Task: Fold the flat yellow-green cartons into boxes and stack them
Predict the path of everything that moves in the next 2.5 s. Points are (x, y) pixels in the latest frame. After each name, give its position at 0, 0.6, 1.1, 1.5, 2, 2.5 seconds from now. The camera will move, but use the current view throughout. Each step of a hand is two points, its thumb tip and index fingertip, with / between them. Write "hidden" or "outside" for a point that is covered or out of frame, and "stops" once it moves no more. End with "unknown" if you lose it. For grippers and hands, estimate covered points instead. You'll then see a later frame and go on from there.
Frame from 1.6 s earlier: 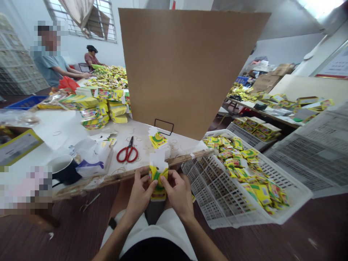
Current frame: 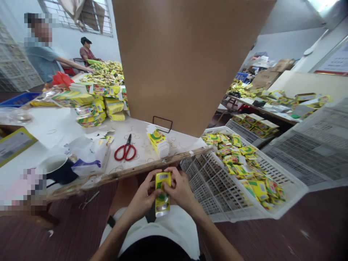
yellow-green carton: (163, 193) (166, 193) (167, 196) (169, 193) (179, 193) hidden
left hand: (164, 190)/(163, 172) (167, 192)/(167, 175) (170, 192)/(169, 176) (171, 190)/(169, 174) (180, 190)/(173, 172) (168, 173)/(167, 167)
right hand: (166, 183)/(165, 173) (168, 188)/(168, 178) (174, 187)/(170, 174) (172, 187)/(171, 175) (188, 178)/(184, 171) (220, 169)/(221, 169)

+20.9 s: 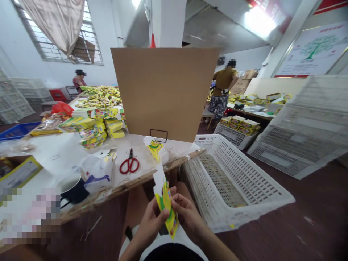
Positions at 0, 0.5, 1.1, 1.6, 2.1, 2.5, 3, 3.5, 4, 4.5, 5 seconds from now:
yellow-green carton: (166, 207) (178, 214) (178, 209) (184, 222) (182, 223) (181, 223) (209, 175) (209, 175) hidden hidden hidden
yellow-green carton: hidden hidden hidden hidden hidden hidden hidden (155, 146) (168, 187) (165, 191) (175, 180)
yellow-green carton: hidden hidden hidden hidden hidden hidden hidden (155, 144) (167, 185) (163, 185) (140, 162)
left hand: (169, 207)/(172, 189) (180, 215)/(181, 198) (174, 206)/(166, 190) (179, 219)/(173, 196) (181, 215)/(180, 196) (179, 212)/(177, 195) (184, 230)/(186, 222) (173, 231)/(174, 234) (160, 191)/(163, 185) (159, 189)/(161, 189) (141, 169)/(136, 163)
right hand: (172, 202)/(172, 205) (185, 207)/(182, 209) (181, 209)/(183, 191) (188, 202)/(182, 196) (184, 205)/(181, 197) (183, 206)/(180, 197) (185, 159)/(185, 157) (161, 141)/(162, 141) (176, 190)/(177, 194) (173, 191)/(174, 194) (182, 187)/(183, 187)

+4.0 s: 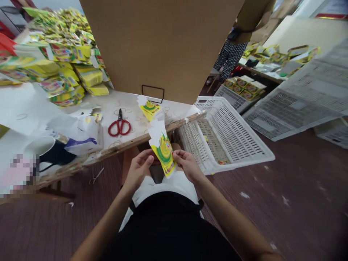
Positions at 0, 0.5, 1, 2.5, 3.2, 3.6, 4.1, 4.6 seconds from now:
yellow-green carton: (163, 151) (160, 154) (171, 143) (146, 157) (151, 161) (160, 166) (163, 164) (167, 175)
yellow-green carton: (162, 149) (158, 149) (129, 125) stops
left hand: (154, 156)/(157, 149) (153, 153)/(155, 152) (131, 132)/(124, 125) (146, 153)/(150, 149) (149, 158)/(156, 153) (160, 165)/(162, 158) (161, 166)/(151, 154) (164, 177)/(163, 165)
right hand: (172, 154)/(173, 157) (169, 154)/(169, 157) (179, 150)/(179, 150) (158, 184)/(161, 184) (170, 160)/(166, 159) (162, 159)/(161, 154) (170, 161)/(170, 157) (172, 169)/(169, 157)

